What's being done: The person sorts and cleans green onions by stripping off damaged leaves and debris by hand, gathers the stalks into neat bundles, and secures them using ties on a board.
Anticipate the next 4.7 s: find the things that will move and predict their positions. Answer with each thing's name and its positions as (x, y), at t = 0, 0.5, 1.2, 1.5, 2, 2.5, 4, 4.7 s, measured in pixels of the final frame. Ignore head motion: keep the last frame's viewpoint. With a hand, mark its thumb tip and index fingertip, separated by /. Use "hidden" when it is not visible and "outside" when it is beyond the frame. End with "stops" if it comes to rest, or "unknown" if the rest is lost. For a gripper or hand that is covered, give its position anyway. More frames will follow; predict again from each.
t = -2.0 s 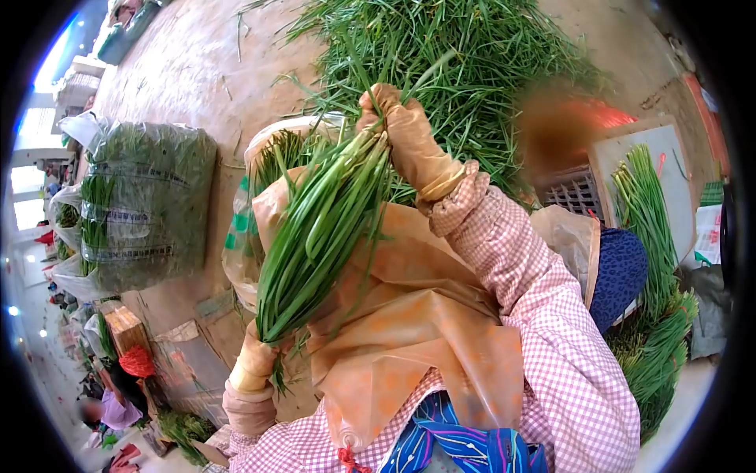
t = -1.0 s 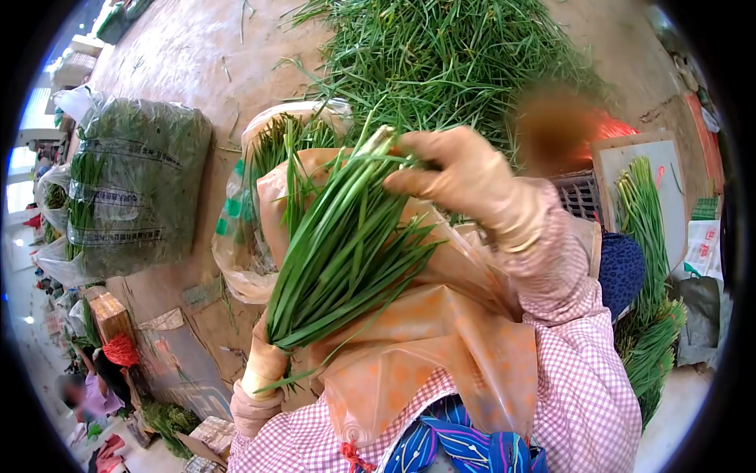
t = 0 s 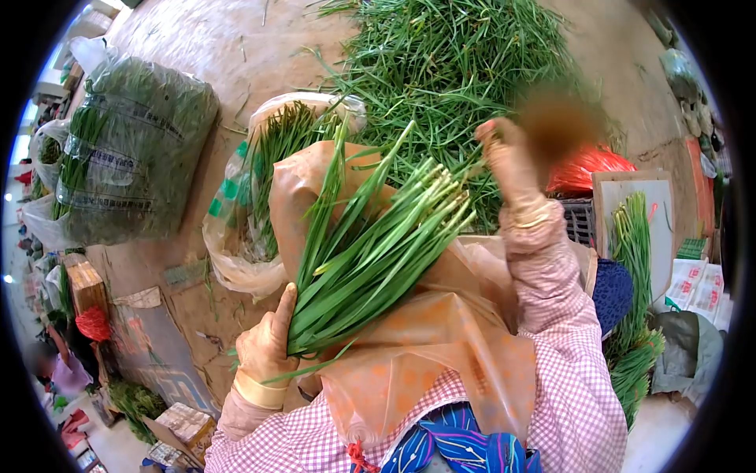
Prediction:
bunch of green onions: (364, 258) (356, 268) (349, 279) (361, 268) (357, 268) (417, 153) (361, 238) (343, 244)
left hand: (305, 344)/(287, 284) (292, 335)/(286, 282) (290, 325)/(300, 281) (286, 324)/(300, 282) (264, 308)/(290, 266) (369, 120)/(376, 75) (312, 320)/(320, 303) (312, 334)/(316, 320)
right hand: (478, 127)/(474, 131) (386, 151)/(382, 146) (371, 227)/(371, 221) (512, 89)/(503, 84) (400, 160)/(400, 153) (449, 162)/(420, 156) (416, 155)/(407, 152) (490, 139)/(487, 140)

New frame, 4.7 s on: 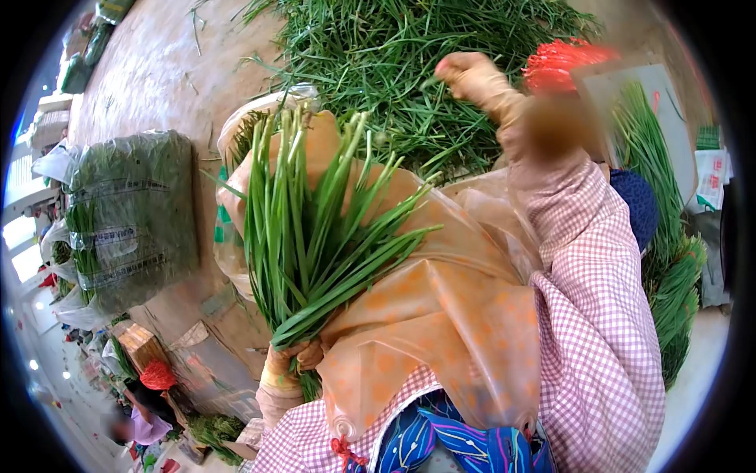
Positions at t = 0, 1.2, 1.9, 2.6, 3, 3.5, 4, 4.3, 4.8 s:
bunch of green onions: (313, 236) (306, 237) (275, 33) (360, 243) (388, 229) (410, 235) (395, 230) stops
left hand: (307, 330)/(311, 315) (291, 341)/(303, 320) (286, 136)/(262, 160) (303, 385)/(273, 304) (402, 268)/(360, 154) (417, 273)/(429, 214) (393, 258)/(407, 204) (385, 256)/(398, 204) (380, 257)/(396, 209)
right hand: (431, 74)/(431, 76) (395, 56)/(390, 65) (402, 107)/(331, 157) (413, 95)/(322, 111) unknown

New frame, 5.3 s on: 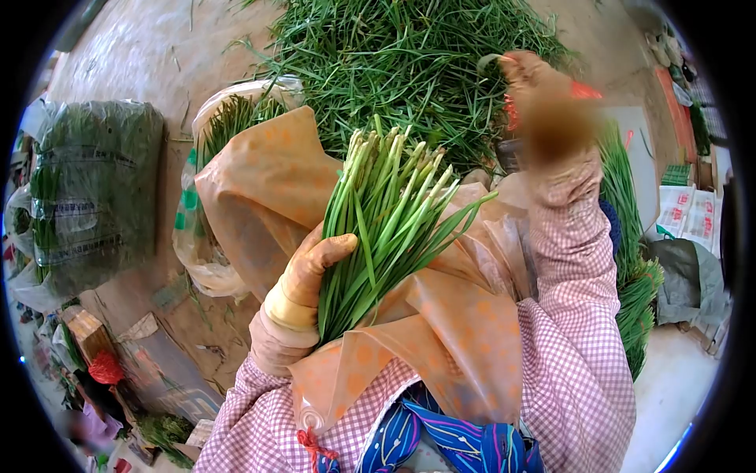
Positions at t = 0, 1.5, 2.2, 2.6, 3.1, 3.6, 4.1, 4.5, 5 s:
bunch of green onions: (376, 231) (359, 235) (361, 241) (360, 243) (362, 245) (361, 246) (359, 248) stops
left hand: (350, 239)/(372, 211) (332, 228)/(355, 190) (328, 229)/(350, 194) (328, 226)/(358, 200) (334, 229)/(362, 198) (327, 226)/(356, 194) (328, 223)/(362, 206) (328, 221)/(361, 207) (332, 226)/(366, 211)
right hand: (509, 68)/(501, 62) (361, 146)/(369, 130) (368, 184)/(356, 167) (364, 195)/(357, 180) (365, 170)/(365, 165) (370, 196)/(356, 190) (360, 198)/(357, 186) (378, 214)/(359, 208) (379, 208)/(361, 197)

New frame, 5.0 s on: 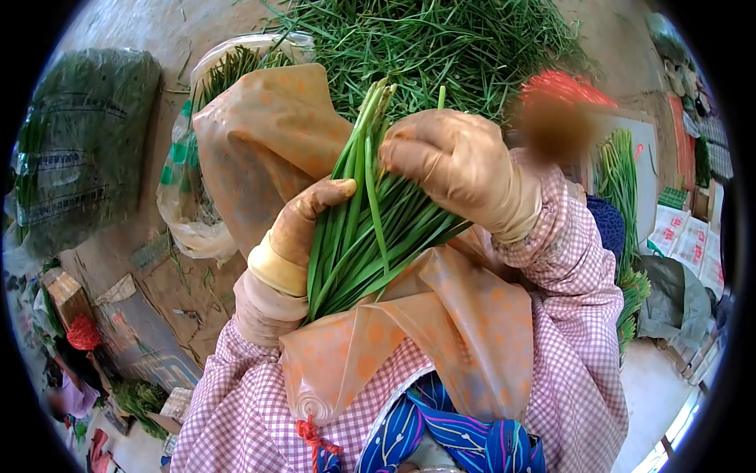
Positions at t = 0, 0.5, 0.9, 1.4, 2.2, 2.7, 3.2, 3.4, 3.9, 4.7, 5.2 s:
bunch of green onions: (373, 218) (396, 203) (425, 206) (424, 207) (416, 203) (413, 199) (413, 199) (408, 209) (519, 122) (510, 88) (503, 104)
left hand: (347, 184)/(384, 173) (353, 196)/(382, 159) (433, 232)/(433, 177) (429, 212)/(429, 162) (400, 205)/(420, 181) (401, 200)/(417, 168) (450, 208)/(442, 149) (448, 207)/(440, 152) (425, 232)/(443, 165) (475, 184)/(479, 180) (491, 163)/(469, 145)
right hand: (408, 169)/(390, 154) (540, 77)/(516, 53) (463, 83)/(398, 91) (528, 154)/(486, 150) (495, 136)/(472, 142) (586, 97)/(551, 82) (548, 108)/(465, 75) (488, 138)/(451, 91) (625, 35)/(613, 9) (623, 73)/(628, 72) (600, 73)/(605, 73)

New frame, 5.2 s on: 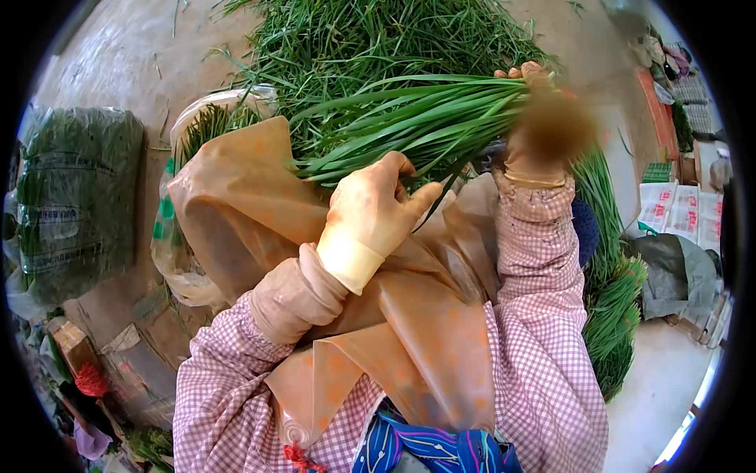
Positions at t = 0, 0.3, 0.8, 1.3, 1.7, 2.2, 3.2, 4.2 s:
bunch of green onions: (431, 128) (438, 135) (456, 101) (439, 72) (434, 61) (451, 77) (470, 93) (257, 152)
left hand: (429, 188)/(406, 174) (422, 167)/(423, 188) (380, 132)/(440, 173) (416, 200)/(424, 182) (412, 208)/(417, 177) (414, 222)/(415, 203) (413, 237)/(421, 213) (210, 280)/(190, 220)
right hand: (529, 67)/(535, 65) (534, 75)/(542, 72) (411, 226)/(414, 211) (363, 270)/(340, 264) (480, 252)/(469, 230) (599, 74)/(585, 74) (595, 89)/(583, 87) (491, 69)/(487, 67)

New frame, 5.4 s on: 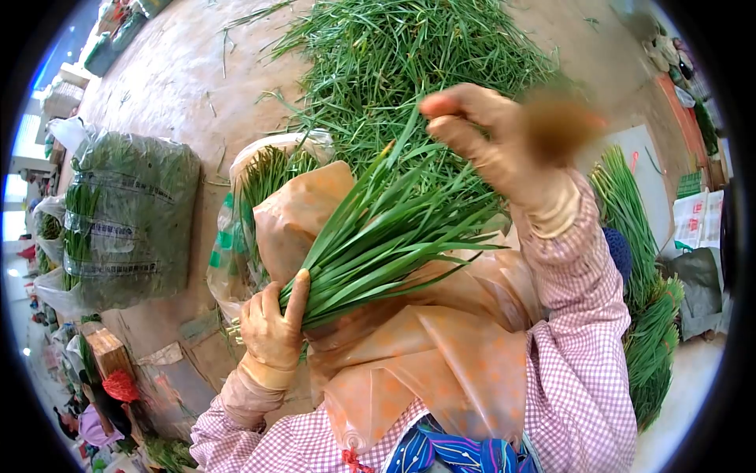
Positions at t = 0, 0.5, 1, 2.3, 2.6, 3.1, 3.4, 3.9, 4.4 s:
bunch of green onions: (372, 242) (374, 248) (377, 245) (373, 251) (362, 256) (268, 212) (301, 213) (427, 194) (679, 192)
left hand: (289, 304)/(303, 271) (289, 302)/(299, 271) (284, 307)/(292, 267) (287, 305)/(298, 268) (291, 300)/(303, 267) (282, 331)/(290, 284) (294, 351)/(314, 312) (359, 342)/(375, 299) (579, 173)/(568, 181)
right hand: (435, 128)/(434, 114) (463, 53)/(456, 55) (441, 145)/(441, 146) (475, 154)/(473, 154) (393, 249)/(397, 233) (491, 155)/(503, 163) (453, 213)/(450, 204) (328, 285)/(291, 281) (687, 233)/(696, 196)

